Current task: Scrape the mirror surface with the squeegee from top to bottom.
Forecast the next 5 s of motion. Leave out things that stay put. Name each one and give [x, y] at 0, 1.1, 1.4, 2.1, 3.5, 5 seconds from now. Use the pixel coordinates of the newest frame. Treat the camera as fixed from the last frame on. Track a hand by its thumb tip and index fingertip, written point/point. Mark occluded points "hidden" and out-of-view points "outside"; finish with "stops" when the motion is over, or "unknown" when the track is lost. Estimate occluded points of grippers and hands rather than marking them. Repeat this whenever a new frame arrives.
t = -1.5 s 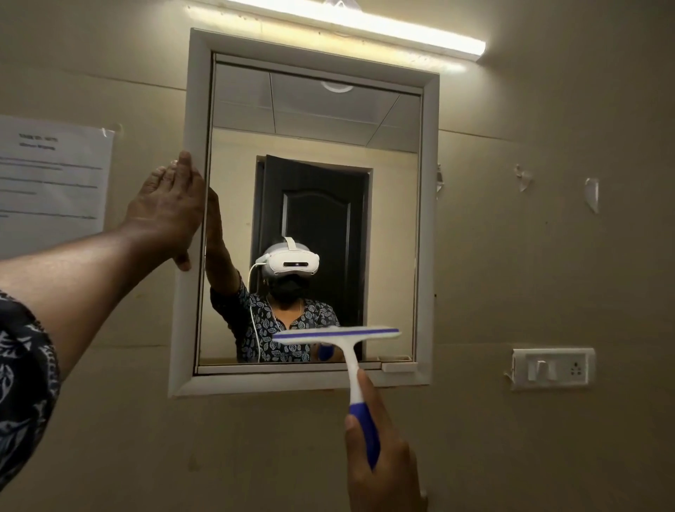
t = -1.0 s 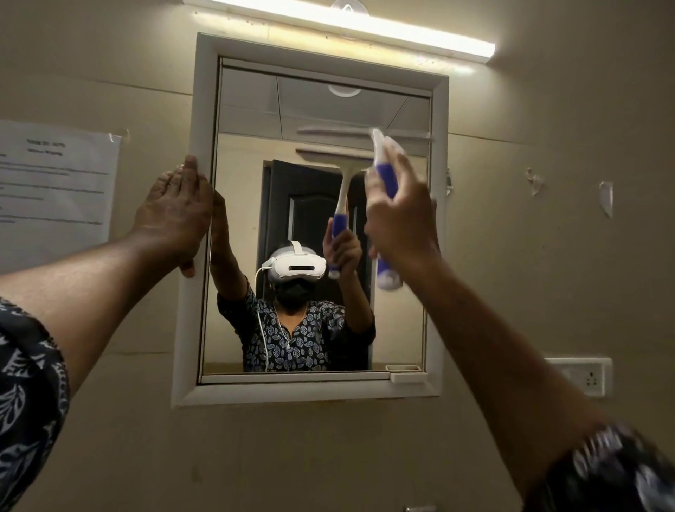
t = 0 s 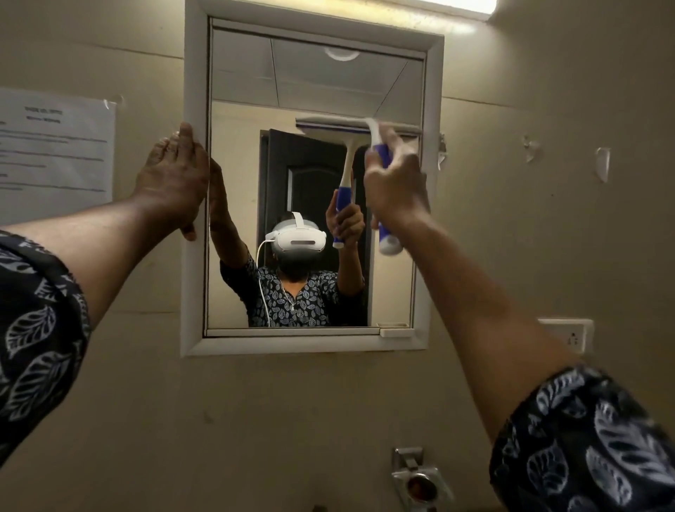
white and blue squeegee: [379, 148] [339, 235] [268, 89] [274, 159] [351, 121] [292, 143]
right hand: [374, 151]/[386, 122] [321, 252]/[343, 207] [256, 106]/[280, 61] [256, 183]/[287, 130] [343, 134]/[365, 101] [269, 131]/[291, 94]

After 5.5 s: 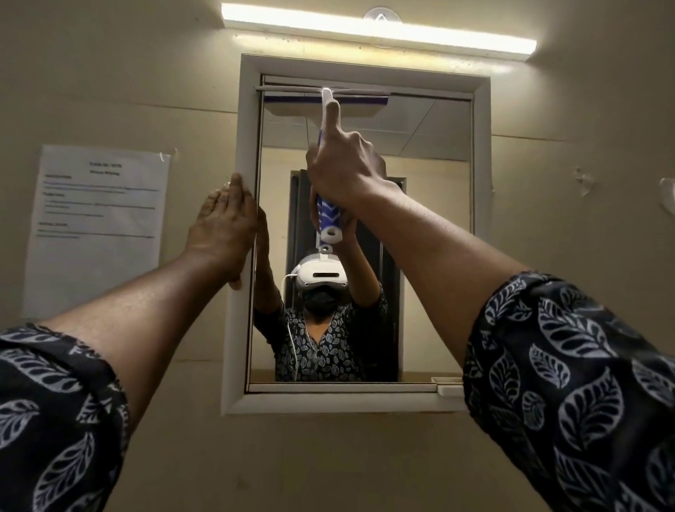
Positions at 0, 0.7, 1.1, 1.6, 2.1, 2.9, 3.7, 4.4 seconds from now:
white and blue squeegee: [328, 127] [332, 346] [331, 444] [424, 197] [418, 153] [410, 408] [427, 141] [431, 203]
right hand: [317, 139]/[330, 90] [308, 382]/[330, 312] [309, 474]/[343, 399] [406, 211]/[425, 169] [402, 168]/[413, 134] [385, 430]/[408, 359] [410, 152]/[426, 111] [410, 219]/[424, 179]

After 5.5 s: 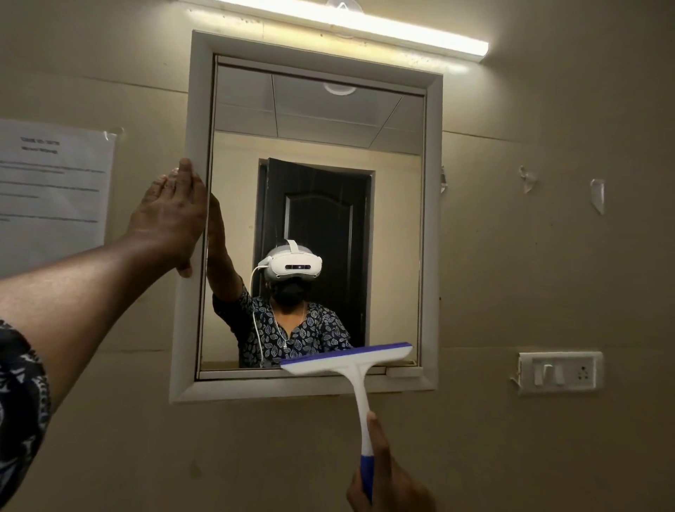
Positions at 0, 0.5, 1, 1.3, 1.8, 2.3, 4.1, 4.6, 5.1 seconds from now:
white and blue squeegee: [365, 435] [365, 150] [345, 151] [338, 246] [327, 420] [316, 221] [287, 374] [318, 292] [354, 197]
left hand: [185, 275]/[193, 169] [184, 272]/[196, 170] [182, 270]/[196, 170] [184, 273]/[194, 169] [180, 261]/[196, 169] [183, 272]/[194, 170] [189, 274]/[196, 170] unknown
right hand: [350, 490]/[384, 405] [346, 161]/[361, 156] [327, 167]/[343, 161] [315, 262]/[331, 255] [303, 429]/[337, 409] [295, 232]/[310, 231] [268, 390]/[295, 359] unknown

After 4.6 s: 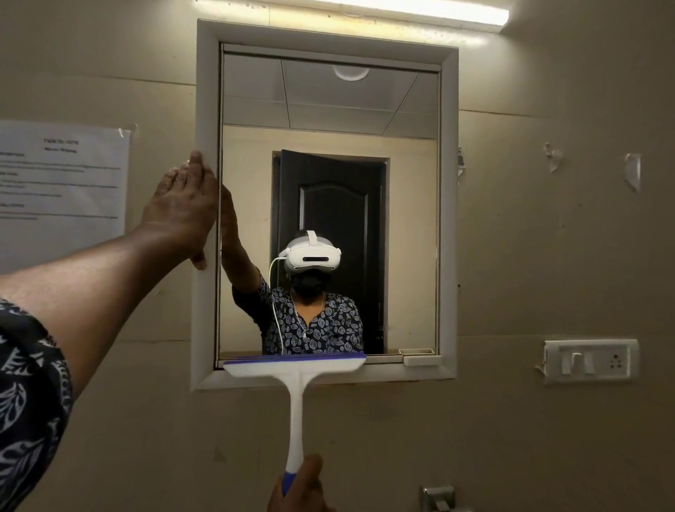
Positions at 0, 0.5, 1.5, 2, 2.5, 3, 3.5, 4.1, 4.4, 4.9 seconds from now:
white and blue squeegee: [331, 281] [365, 181] [383, 281] [392, 260] [402, 235] [409, 122] [398, 127] [400, 267] [398, 355] [388, 339]

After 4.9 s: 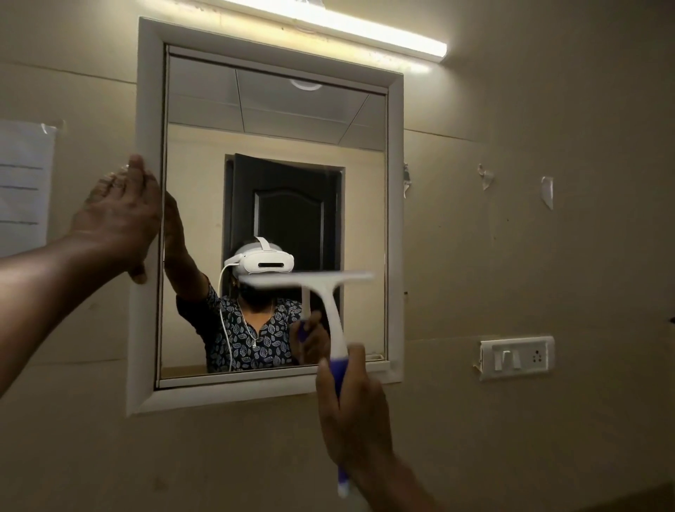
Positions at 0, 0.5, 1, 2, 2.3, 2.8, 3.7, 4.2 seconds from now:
white and blue squeegee: [339, 348] [325, 125] [335, 156] [348, 398] [349, 415] [355, 402] [339, 241] [325, 108]
right hand: [314, 362]/[325, 356] [312, 130]/[325, 127] [320, 161]/[334, 161] [326, 403]/[343, 392] [329, 421]/[342, 416] [335, 402]/[343, 407] [318, 232]/[329, 240] [311, 108]/[322, 115]

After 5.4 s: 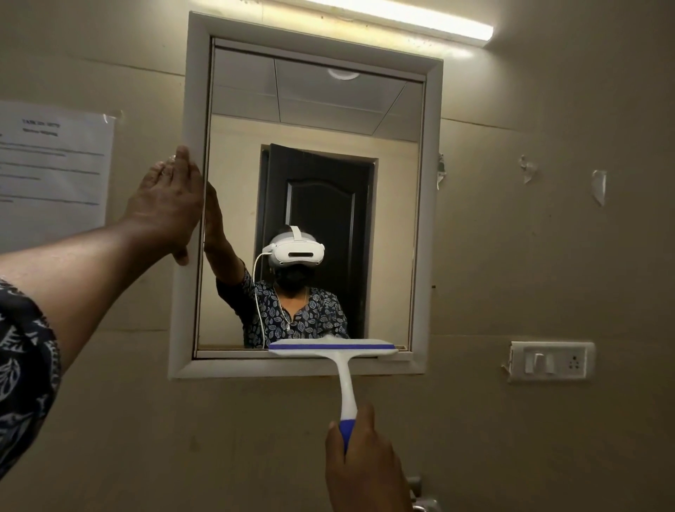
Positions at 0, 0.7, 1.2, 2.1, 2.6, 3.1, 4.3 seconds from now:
white and blue squeegee: [348, 406] [290, 101] [278, 101] [268, 243] [261, 346] [327, 101] [308, 376]
left hand: [186, 265]/[187, 153] [181, 258]/[191, 159] [180, 244]/[191, 155] unknown
right hand: [327, 413]/[344, 403] [271, 98]/[285, 109] [262, 113]/[280, 114] unknown

